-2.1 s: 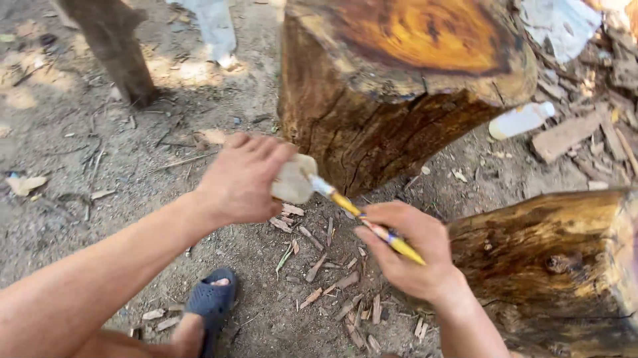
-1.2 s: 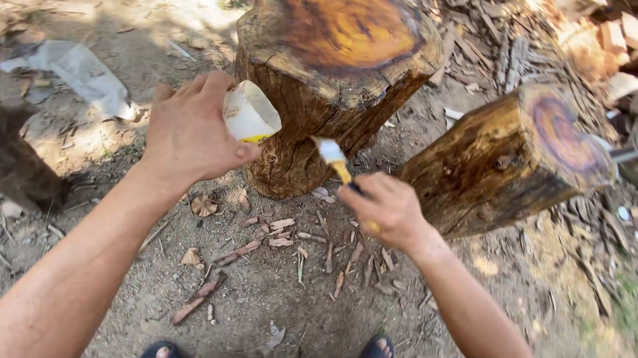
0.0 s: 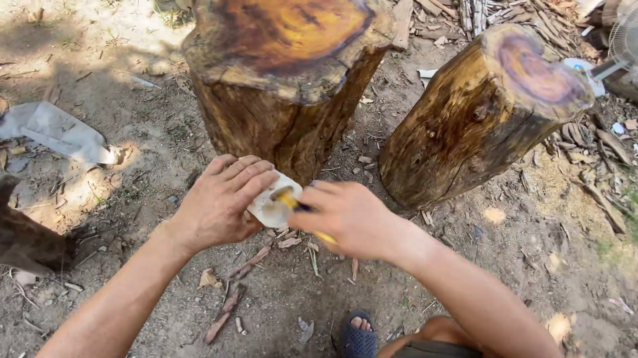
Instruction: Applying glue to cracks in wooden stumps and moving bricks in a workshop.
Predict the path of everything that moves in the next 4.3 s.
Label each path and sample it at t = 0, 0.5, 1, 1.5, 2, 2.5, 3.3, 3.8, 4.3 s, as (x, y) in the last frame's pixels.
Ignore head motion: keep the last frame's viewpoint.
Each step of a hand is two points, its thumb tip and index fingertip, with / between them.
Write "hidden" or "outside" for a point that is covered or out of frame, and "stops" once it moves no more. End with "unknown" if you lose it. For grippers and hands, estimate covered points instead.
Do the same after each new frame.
white plastic cup with yellow label: (273, 202) (245, 164) (216, 165) (223, 171) (229, 184) (237, 190) (212, 157) (143, 139) (151, 146)
yellow-handled paintbrush: (302, 209) (364, 139) (332, 200) (332, 173) (360, 159) (335, 182) (267, 150) (260, 164) (253, 209)
left hand: (264, 214)/(275, 174) (255, 194)/(224, 154) (228, 197)/(193, 145) (232, 201)/(201, 152) (238, 215)/(211, 168) (241, 219)/(221, 173) (218, 188)/(191, 140) (165, 165)/(109, 121) (168, 170)/(121, 130)
right hand: (315, 236)/(292, 225) (373, 158)/(369, 152) (342, 219)/(333, 211) (341, 194)/(337, 195) (361, 183)/(359, 183) (341, 194)/(336, 194) (267, 154)/(265, 149) (267, 182)/(264, 185) (264, 225)/(252, 222)

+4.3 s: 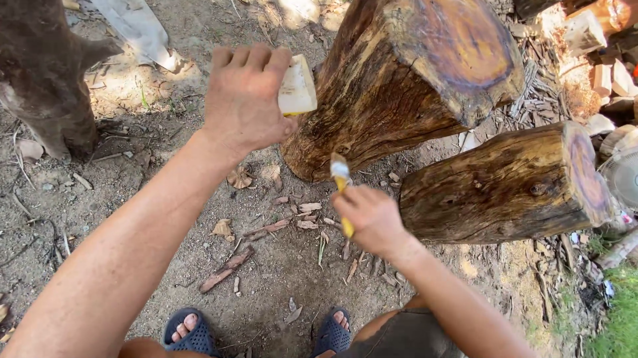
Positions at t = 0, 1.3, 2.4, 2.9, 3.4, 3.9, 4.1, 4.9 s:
white plastic cup with yellow label: (296, 87) (335, 119) (220, 80) (238, 91) (254, 100) (258, 105) (257, 110) (261, 113)
yellow-handled paintbrush: (343, 189) (387, 152) (331, 80) (368, 84) (325, 188) (362, 186) (410, 165) (434, 163)
left hand: (291, 115)/(286, 57) (316, 143)/(329, 96) (217, 108)/(198, 53) (233, 119)/(221, 66) (247, 127)/(242, 76) (246, 129)/(248, 81) (247, 135)/(247, 86) (250, 140)/(253, 87)
right hand: (346, 207)/(338, 200) (380, 154)/(386, 146) (336, 90)/(334, 83) (357, 101)/(357, 104) (327, 211)/(322, 202) (360, 206)/(356, 198) (402, 180)/(403, 180) (445, 167)/(447, 164)

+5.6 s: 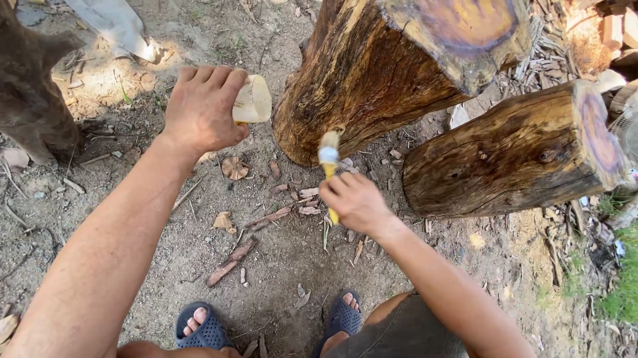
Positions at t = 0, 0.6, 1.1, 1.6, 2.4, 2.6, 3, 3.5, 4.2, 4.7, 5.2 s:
white plastic cup with yellow label: (251, 99) (242, 92) (237, 80) (241, 63) (213, 87) (214, 86) (213, 85) (223, 88) (237, 61) (225, 53) (210, 65)
yellow-handled paintbrush: (330, 175) (298, 161) (266, 109) outside (254, 55) outside outside outside (243, 77) outside outside
left hand: (240, 130)/(240, 75) (229, 111)/(234, 60) (239, 111)/(237, 62) (229, 92)/(220, 41) (203, 102)/(192, 68) (199, 106)/(191, 71) (207, 104)/(195, 72) (214, 111)/(201, 77) (250, 99)/(224, 38) (228, 83)/(196, 30) (206, 89)/(185, 47)
right hand: (333, 189)/(332, 184) (307, 177)/(299, 167) (255, 127)/(254, 113) (320, 4)/outside (255, 66)/(264, 67) outside outside outside (233, 84)/(234, 74) outside outside

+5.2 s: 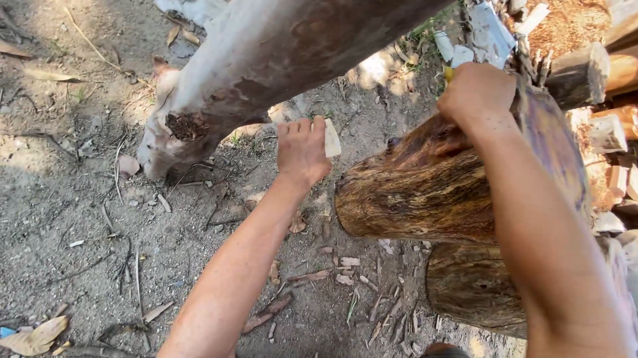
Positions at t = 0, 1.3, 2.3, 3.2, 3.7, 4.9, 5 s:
white plastic cup with yellow label: (330, 139) (315, 152) (363, 170) (466, 272) (396, 210) (433, 288) (437, 299)
yellow-handled paintbrush: (449, 75) (443, 267) (429, 286) (485, 321) (545, 313) (569, 314) (601, 301)
left hand: (317, 156)/(317, 121) (313, 178)/(306, 133) (346, 187)/(366, 154) (441, 286)/(482, 274) (386, 227)/(399, 191) (417, 308)/(444, 261) (423, 318)/(444, 271)
right hand: (445, 96)/(453, 105) (439, 274)/(437, 261) (431, 300)/(428, 294) (473, 313)/(488, 319) (535, 327)/(544, 328) (570, 326)/(574, 321) (601, 311)/(606, 305)

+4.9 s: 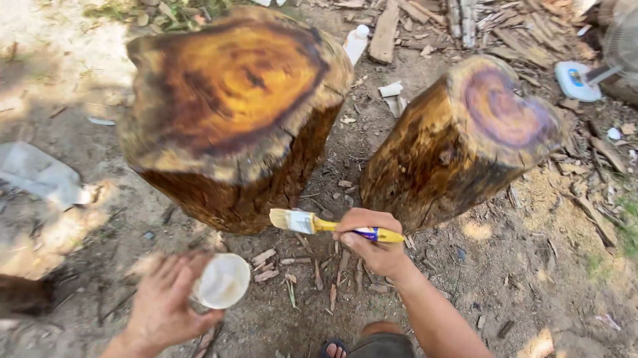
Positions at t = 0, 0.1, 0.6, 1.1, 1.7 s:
white plastic cup with yellow label: (220, 281) (219, 292) outside (414, 313) (297, 48)
yellow-handled paintbrush: (334, 227) (321, 205) (310, 118) outside (308, 40)
left hand: (219, 308)/(206, 255) (217, 317)/(201, 268) outside (413, 355)/(384, 262) (324, 65)/(275, 25)
right hand: (343, 236)/(339, 231) (329, 214)/(326, 207) (328, 131)/(323, 114) outside outside

